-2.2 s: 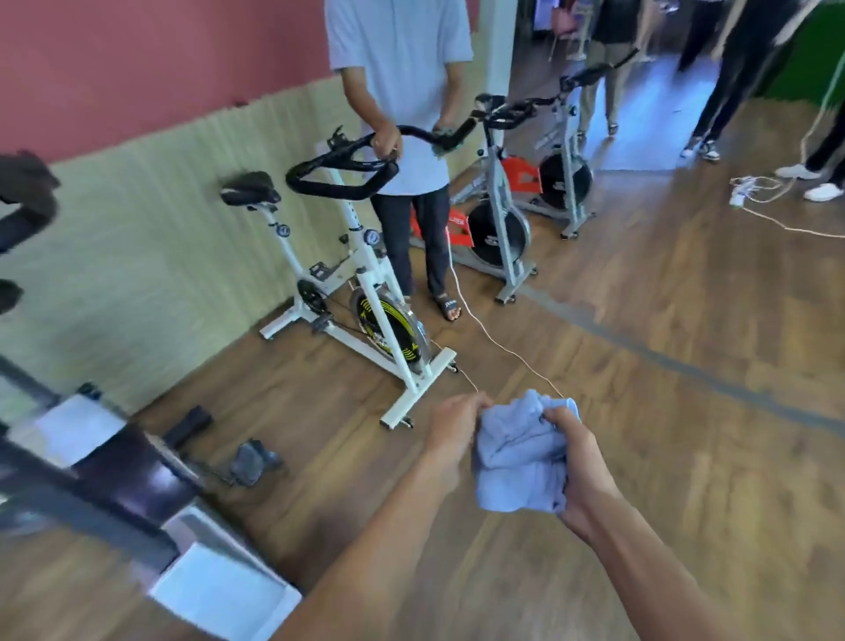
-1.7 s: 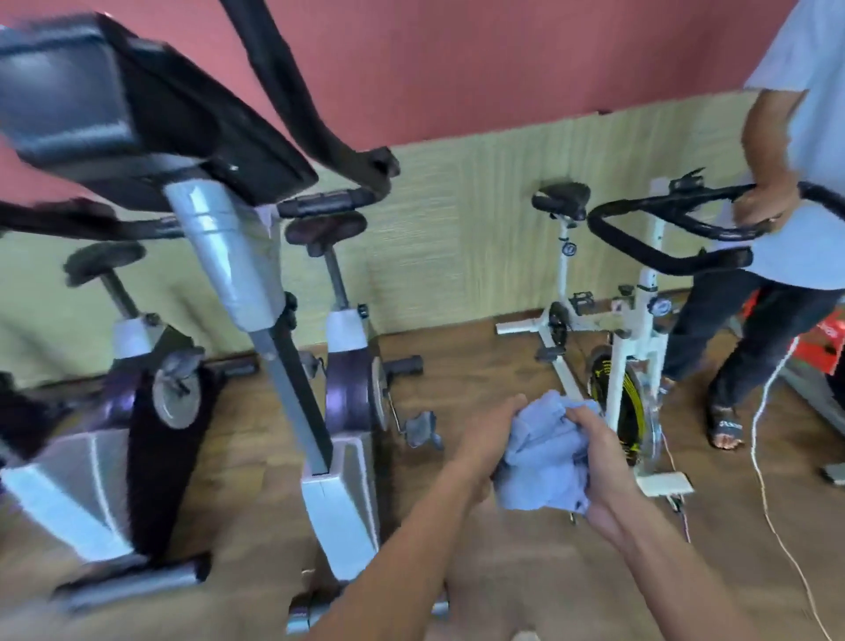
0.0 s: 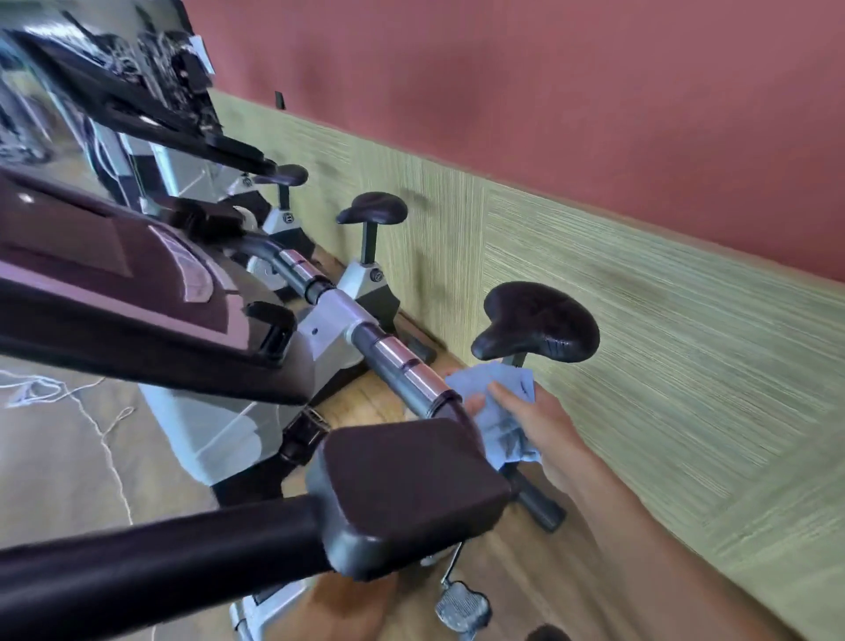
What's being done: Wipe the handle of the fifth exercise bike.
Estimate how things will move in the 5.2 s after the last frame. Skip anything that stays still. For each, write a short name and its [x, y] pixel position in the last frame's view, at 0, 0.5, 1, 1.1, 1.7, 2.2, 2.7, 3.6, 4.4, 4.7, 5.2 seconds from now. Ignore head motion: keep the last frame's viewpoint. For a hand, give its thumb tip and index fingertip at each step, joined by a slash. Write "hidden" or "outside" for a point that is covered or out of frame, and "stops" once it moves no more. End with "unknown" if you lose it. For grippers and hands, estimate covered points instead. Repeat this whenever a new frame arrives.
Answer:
light blue cleaning cloth: [499, 412] [489, 338] [491, 301] [493, 302] [482, 288] [478, 116] hidden outside hidden hidden hidden
right hand: [488, 383]/[490, 388] [491, 319]/[495, 304] [497, 300]/[473, 268] [498, 277]/[474, 259] [504, 282]/[482, 245] [439, 138]/[407, 88] unknown

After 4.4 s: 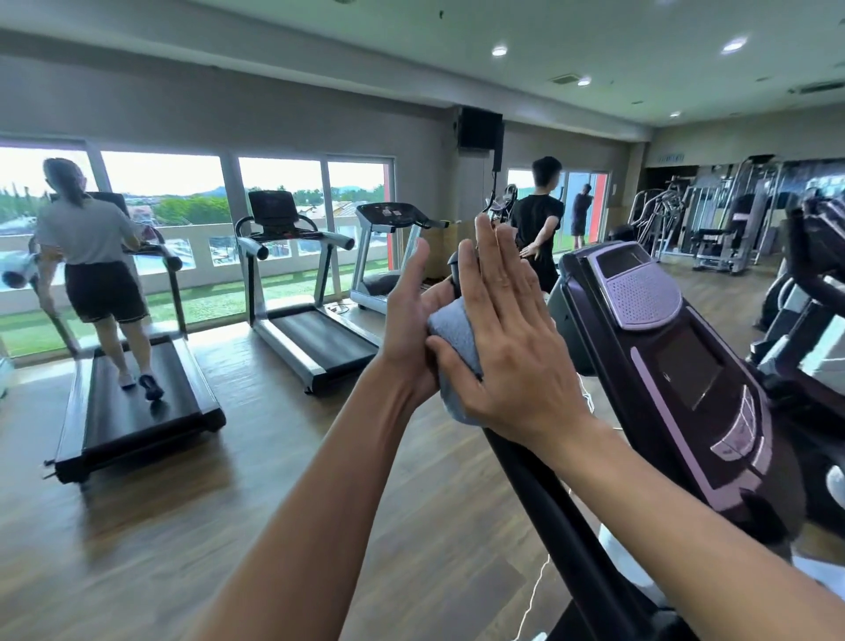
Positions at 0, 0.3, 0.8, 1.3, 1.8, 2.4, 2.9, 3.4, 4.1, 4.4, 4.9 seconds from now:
light blue cleaning cloth: [462, 357] [465, 353] [457, 331] [456, 316] [461, 354] [457, 299] [474, 351] [521, 391] [476, 425] [467, 405] [473, 409]
left hand: [433, 247]/[510, 278] [428, 241]/[506, 275] [419, 240]/[509, 267] [422, 239]/[513, 267] [434, 244]/[505, 281] [456, 277]/[493, 288] [454, 271]/[496, 291] [455, 273]/[500, 288] [459, 283]/[497, 290] [459, 286]/[504, 297] [459, 286]/[498, 297]
right hand: [437, 326]/[479, 239] [445, 333]/[488, 258] [441, 303]/[484, 231] [441, 278]/[493, 207] [439, 328]/[489, 253] [445, 267]/[493, 196] [436, 363]/[498, 273] [492, 389]/[493, 299] [459, 414]/[469, 343] [453, 383]/[474, 311] [459, 396]/[488, 327]

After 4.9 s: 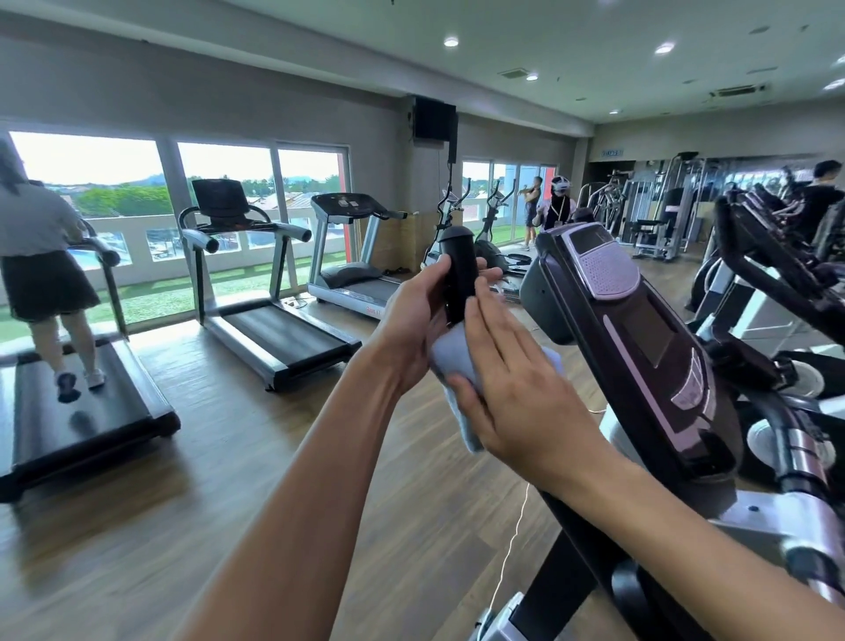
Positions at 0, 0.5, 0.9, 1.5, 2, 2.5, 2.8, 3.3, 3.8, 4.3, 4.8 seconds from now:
light blue cleaning cloth: [470, 375] [472, 385] [476, 389] [561, 504] [548, 480] [534, 458] [477, 367] [470, 369] [478, 386] [483, 398] [496, 419]
left hand: [448, 263]/[483, 274] [448, 261]/[486, 275] [446, 264]/[486, 277] [442, 260]/[483, 273] [444, 261]/[484, 270] [447, 263]/[483, 271] [448, 263]/[493, 278] [449, 262]/[489, 276] [446, 263]/[485, 277] [446, 263]/[486, 276] [444, 261]/[501, 282]
right hand: [458, 364]/[479, 299] [464, 371]/[487, 305] [469, 377]/[490, 311] [548, 500]/[534, 408] [537, 468]/[530, 386] [519, 439]/[520, 373] [473, 339]/[494, 294] [463, 344]/[490, 291] [470, 368]/[492, 304] [477, 382]/[496, 315] [483, 401]/[498, 337]

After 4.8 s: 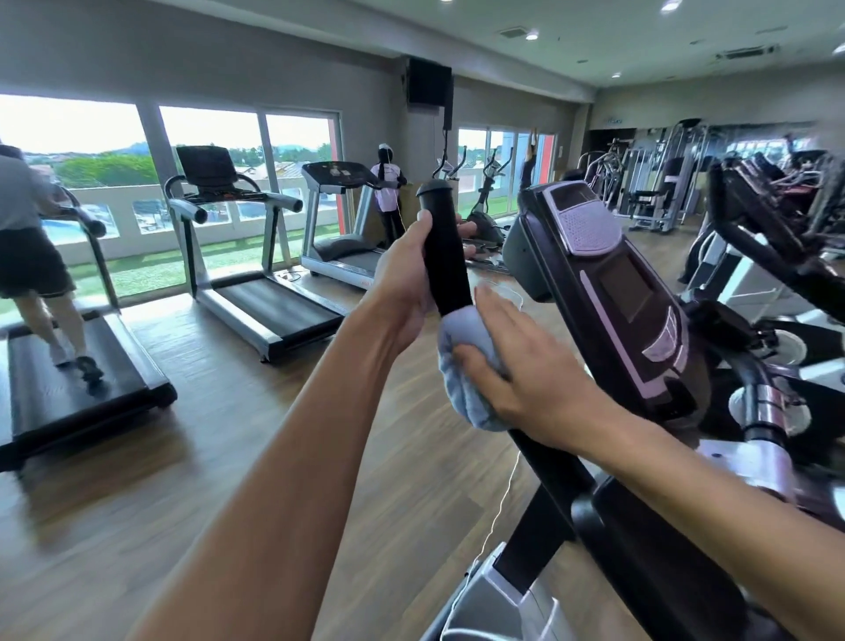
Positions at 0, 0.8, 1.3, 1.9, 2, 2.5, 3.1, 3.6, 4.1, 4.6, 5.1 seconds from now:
light blue cleaning cloth: [473, 367] [511, 408] [562, 304] [619, 527] [562, 486] [572, 486] [583, 489] [556, 491] [595, 555] [638, 526] [663, 532]
left hand: [424, 215]/[480, 235] [427, 216]/[467, 224] [428, 217]/[471, 233] [475, 349]/[505, 369] [477, 347]/[512, 387] [485, 353]/[504, 379] [489, 357]/[517, 395] [488, 355]/[514, 395] [485, 355]/[512, 391] [484, 354]/[516, 377] [477, 344]/[500, 359]
right hand: [459, 348]/[477, 290] [504, 397]/[504, 327] [540, 256]/[548, 254] [615, 509]/[584, 421] [572, 470]/[545, 412] [572, 475]/[544, 426] [590, 468]/[579, 453] [551, 478]/[552, 438] [590, 544]/[584, 451] [646, 507]/[622, 451] [640, 529]/[627, 452]

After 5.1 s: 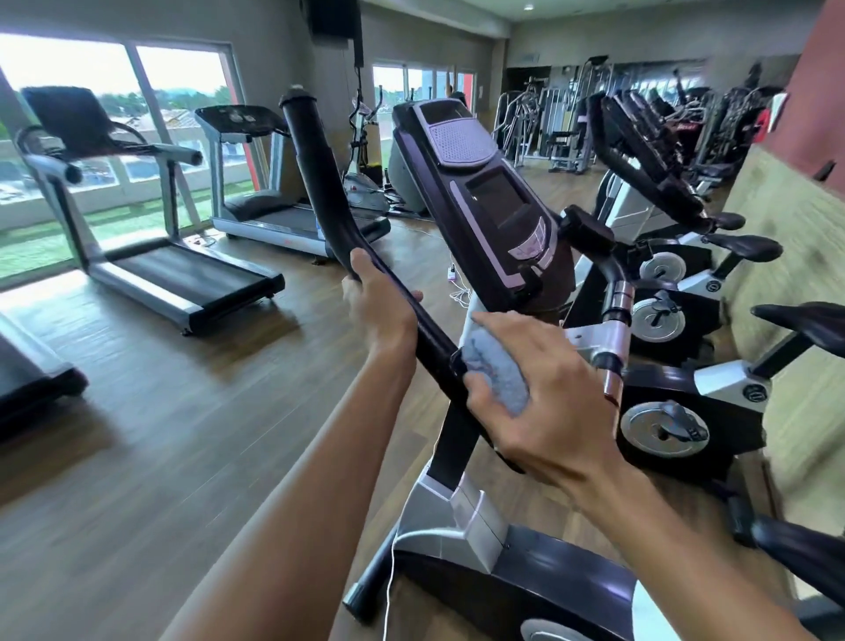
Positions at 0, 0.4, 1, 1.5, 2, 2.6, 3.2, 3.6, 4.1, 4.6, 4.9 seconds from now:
light blue cleaning cloth: [496, 373] [484, 363] [450, 333] [481, 375] [458, 339] [575, 445] [601, 376] [594, 407] [598, 447] [573, 466] [575, 477]
left hand: [356, 255]/[384, 270] [352, 254]/[385, 277] [347, 245]/[373, 270] [346, 249]/[371, 271] [345, 246]/[370, 264] [447, 283]/[392, 283] [477, 294]/[455, 297] [502, 301]/[485, 329] [472, 296]/[485, 329] [459, 304]/[480, 339] [459, 305]/[481, 338]
right hand: [477, 371]/[474, 321] [466, 372]/[462, 306] [438, 345]/[440, 279] [470, 398]/[467, 317] [442, 354]/[436, 306] [565, 432]/[559, 394] [610, 365]/[593, 366] [596, 393]/[591, 402] [602, 436]/[556, 401] [561, 445]/[538, 399] [564, 445]/[558, 383]

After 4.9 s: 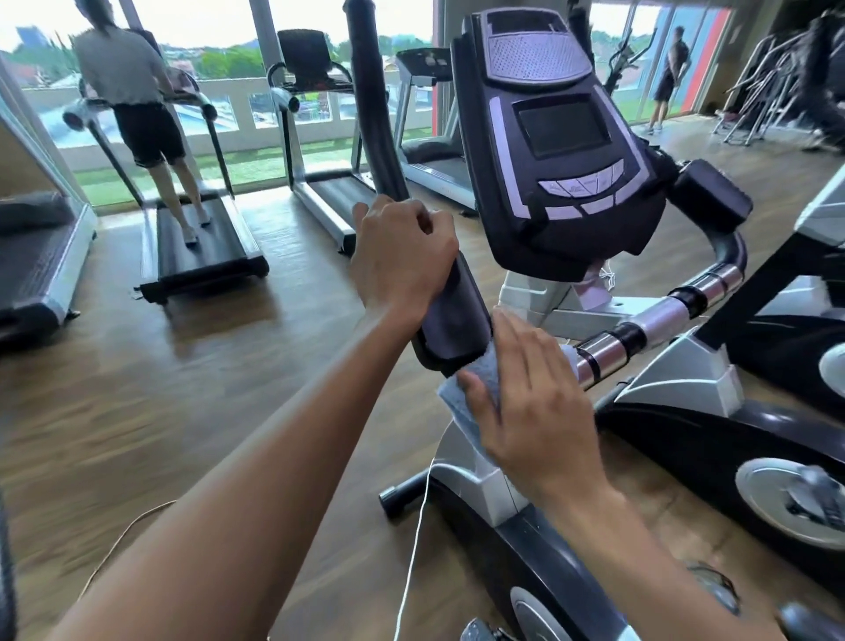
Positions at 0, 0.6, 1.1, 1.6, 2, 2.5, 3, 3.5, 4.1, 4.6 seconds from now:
light blue cleaning cloth: [481, 397] [471, 397] [491, 398] [508, 392] [542, 320] [415, 322] [421, 325] [434, 295] [442, 314] [439, 302]
left hand: [430, 210]/[436, 242] [435, 210]/[437, 242] [433, 212]/[429, 238] [420, 204]/[418, 224] [392, 232]/[414, 237] [350, 198]/[416, 230] [330, 173]/[419, 232] [339, 138]/[420, 210] [345, 156]/[396, 204] [346, 168]/[415, 218]
right hand: [472, 359]/[511, 313] [468, 354]/[496, 294] [494, 352]/[501, 321] [512, 317]/[507, 344] [609, 265]/[565, 253] [396, 244]/[429, 199] [386, 270]/[442, 201] [396, 296]/[478, 210] [399, 317]/[486, 217] [440, 266]/[484, 194]

